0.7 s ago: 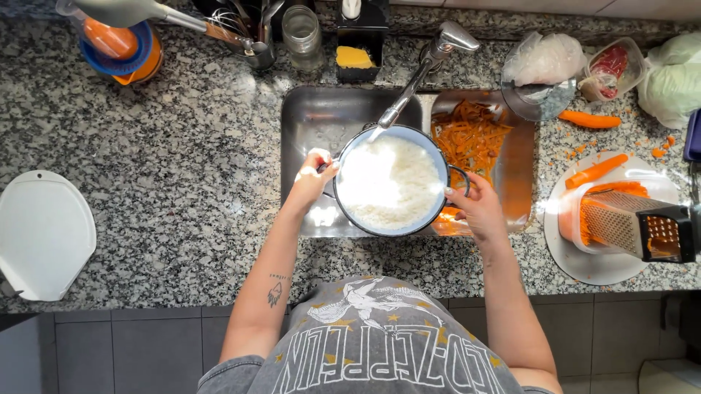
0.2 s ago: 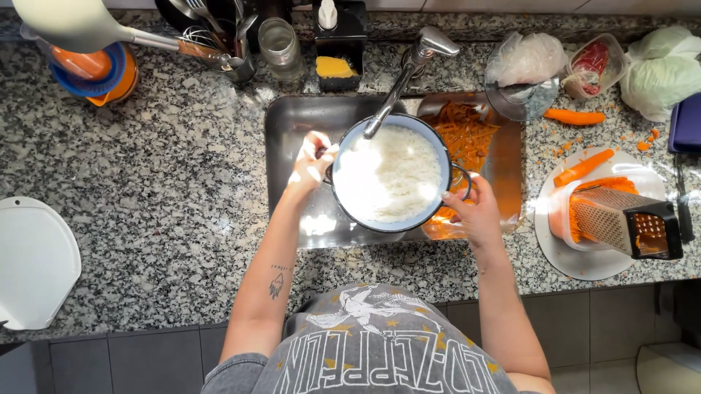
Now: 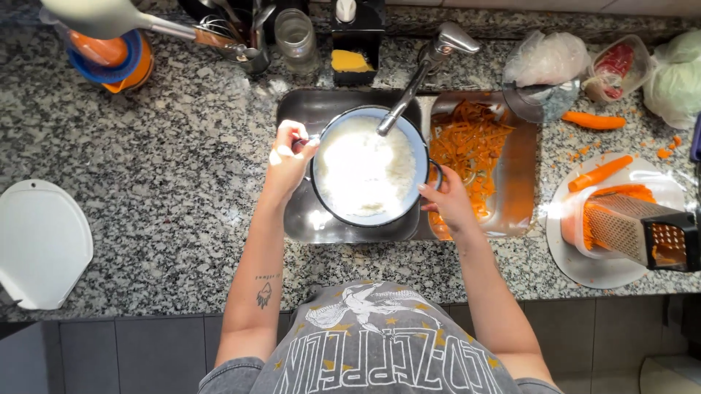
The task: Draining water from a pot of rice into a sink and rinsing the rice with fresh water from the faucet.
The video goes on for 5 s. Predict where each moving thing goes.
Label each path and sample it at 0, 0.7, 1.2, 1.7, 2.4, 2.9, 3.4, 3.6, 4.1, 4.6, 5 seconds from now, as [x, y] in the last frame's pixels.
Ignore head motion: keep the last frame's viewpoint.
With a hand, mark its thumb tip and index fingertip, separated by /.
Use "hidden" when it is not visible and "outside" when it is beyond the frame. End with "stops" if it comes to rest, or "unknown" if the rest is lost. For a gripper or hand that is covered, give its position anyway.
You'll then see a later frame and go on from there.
light blue enamel colander pot of rice: [369, 166] [357, 143] [379, 158] [336, 157] [334, 178] [395, 167] [395, 153] [377, 143] [335, 133] [328, 144] [367, 155]
left hand: [315, 144]/[305, 140] [306, 159]/[295, 158] [327, 157]/[314, 155] [282, 151]/[261, 152] [283, 171]/[263, 174] [341, 151]/[327, 146] [344, 128]/[332, 124] [326, 126]/[313, 125] [282, 142]/[262, 145] [277, 148]/[256, 153] [314, 150]/[294, 152]
right hand: [419, 185]/[438, 166] [408, 139]/[426, 109] [429, 160]/[448, 137] [389, 162]/[402, 141] [386, 174]/[397, 152] [449, 178]/[472, 158] [444, 170]/[465, 157] [428, 154]/[446, 139] [384, 129]/[398, 100] [382, 140]/[395, 114] [415, 154]/[430, 131]

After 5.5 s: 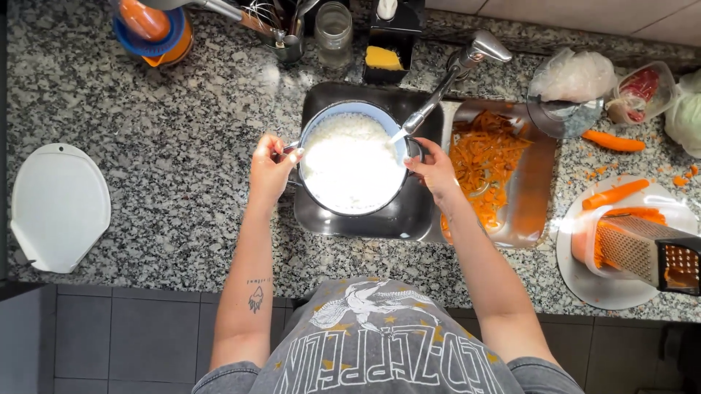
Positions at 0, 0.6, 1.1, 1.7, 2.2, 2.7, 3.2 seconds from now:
light blue enamel colander pot of rice: [353, 159] [427, 160] [399, 142] [368, 172] [373, 168] [372, 165] [377, 158]
left hand: [302, 151]/[282, 154] [383, 110]/[377, 106] [346, 109]/[342, 104] [348, 127]/[342, 122] [367, 125]/[360, 121] [365, 123]/[365, 120] [364, 120]/[359, 107]
right hand: [405, 162]/[417, 140] [463, 200]/[481, 196] [439, 169]/[457, 160] [398, 204]/[408, 202] [396, 202]/[408, 207] [396, 203]/[407, 204] [463, 132]/[476, 109]

